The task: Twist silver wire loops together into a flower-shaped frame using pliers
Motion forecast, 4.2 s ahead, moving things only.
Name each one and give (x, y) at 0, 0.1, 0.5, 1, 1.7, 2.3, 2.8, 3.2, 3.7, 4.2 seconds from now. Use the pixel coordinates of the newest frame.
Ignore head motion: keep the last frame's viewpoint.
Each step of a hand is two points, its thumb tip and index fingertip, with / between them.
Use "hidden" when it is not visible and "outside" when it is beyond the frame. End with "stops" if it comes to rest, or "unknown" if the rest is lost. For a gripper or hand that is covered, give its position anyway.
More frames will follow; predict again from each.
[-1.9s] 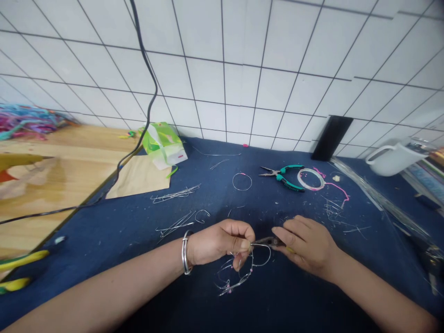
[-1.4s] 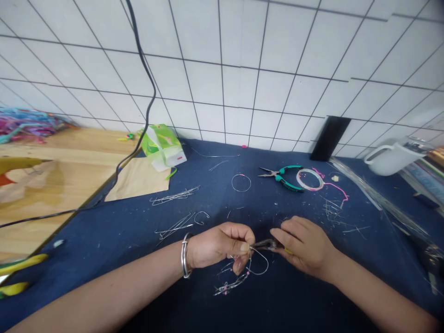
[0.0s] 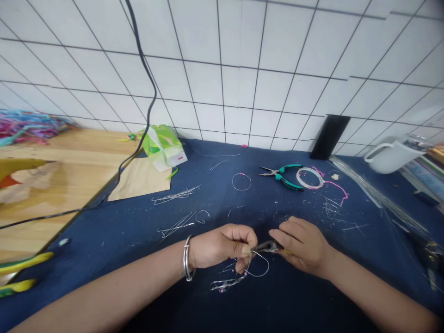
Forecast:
silver wire flower frame: (242, 270) (241, 269) (240, 270) (245, 270) (246, 265) (246, 267) (247, 268) (248, 255) (247, 257) (246, 264)
yellow-handled pliers: (275, 248) (275, 248) (275, 248) (275, 247) (276, 243) (276, 244) (275, 245) (277, 238) (277, 238) (276, 243)
left hand: (253, 251)/(250, 253) (253, 252)/(249, 253) (253, 254)/(250, 255) (254, 249)/(249, 253) (253, 243)/(250, 248) (254, 244)/(250, 250) (254, 245)/(249, 248) (254, 233)/(251, 237) (253, 235)/(251, 238) (253, 243)/(251, 246)
right hand: (277, 251)/(271, 234) (277, 250)/(271, 234) (276, 252)/(271, 235) (277, 250)/(272, 232) (275, 249)/(271, 233) (276, 247)/(272, 230) stops

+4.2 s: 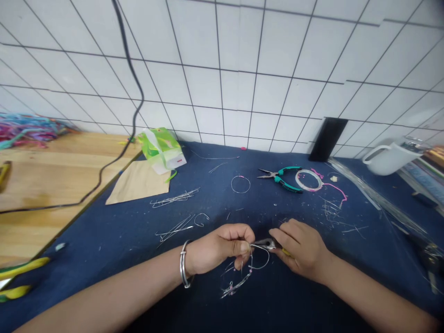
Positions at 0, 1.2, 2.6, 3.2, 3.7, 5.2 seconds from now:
left hand: (252, 246)/(249, 250) (251, 237)/(249, 240) (250, 249)/(248, 250) stops

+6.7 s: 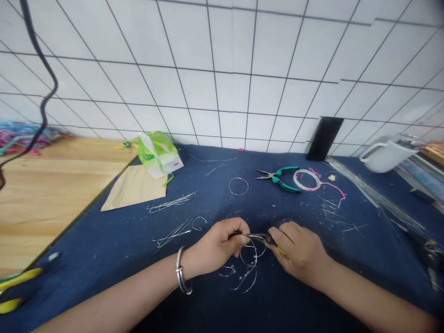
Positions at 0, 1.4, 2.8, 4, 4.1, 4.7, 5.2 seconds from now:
silver wire flower frame: (245, 262) (240, 238) (238, 237) (236, 233) (236, 233) (230, 219) (239, 219)
yellow-handled pliers: (272, 242) (289, 209) stops
left hand: (247, 237)/(246, 242) (242, 219)/(240, 223) (239, 216)/(238, 221) (237, 212)/(233, 219) (236, 211)/(234, 219) (222, 199)/(222, 203) (228, 206)/(227, 207)
right hand: (272, 245)/(269, 232) (246, 209)/(243, 216) (247, 217)/(244, 221) (246, 219)/(243, 223) (246, 219)/(243, 222) (242, 222)/(247, 219) (258, 200)/(256, 210)

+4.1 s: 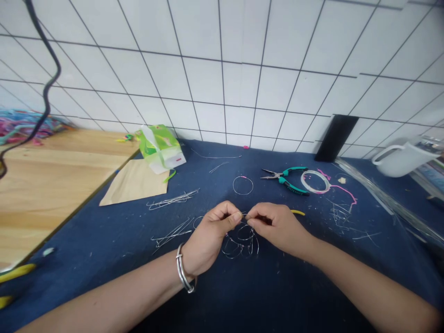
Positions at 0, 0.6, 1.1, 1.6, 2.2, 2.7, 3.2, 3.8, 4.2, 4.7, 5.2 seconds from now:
silver wire flower frame: (241, 238) (235, 221) (245, 223) (254, 228) (248, 226) stops
left hand: (242, 213)/(239, 222) (227, 200)/(227, 204) (234, 207)/(233, 208) (242, 220)/(242, 203) (243, 222)/(245, 207) (245, 220)/(242, 215) (239, 213)/(240, 215) (241, 216)/(241, 211) (241, 216)/(242, 213) (240, 213)/(241, 214) (238, 209)/(239, 213)
right hand: (253, 222)/(249, 226) (247, 225)/(253, 222) (266, 202)/(263, 212) (267, 201)/(265, 210) (265, 203)/(262, 212) (263, 205)/(257, 211) (262, 206)/(256, 210) (261, 209)/(256, 206) (262, 208)/(258, 207) (262, 216)/(252, 217) (258, 214)/(250, 215)

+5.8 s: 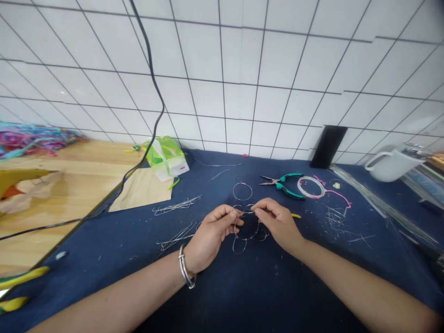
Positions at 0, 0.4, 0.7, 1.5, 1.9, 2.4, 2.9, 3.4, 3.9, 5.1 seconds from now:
left hand: (237, 212)/(241, 216) (236, 211)/(240, 217) (235, 210)/(240, 217) (228, 206)/(238, 214) (229, 206)/(234, 219) (230, 205)/(234, 208) (232, 209)/(233, 209) (239, 222)/(241, 220) (238, 214)/(239, 213) (238, 215)/(239, 210)

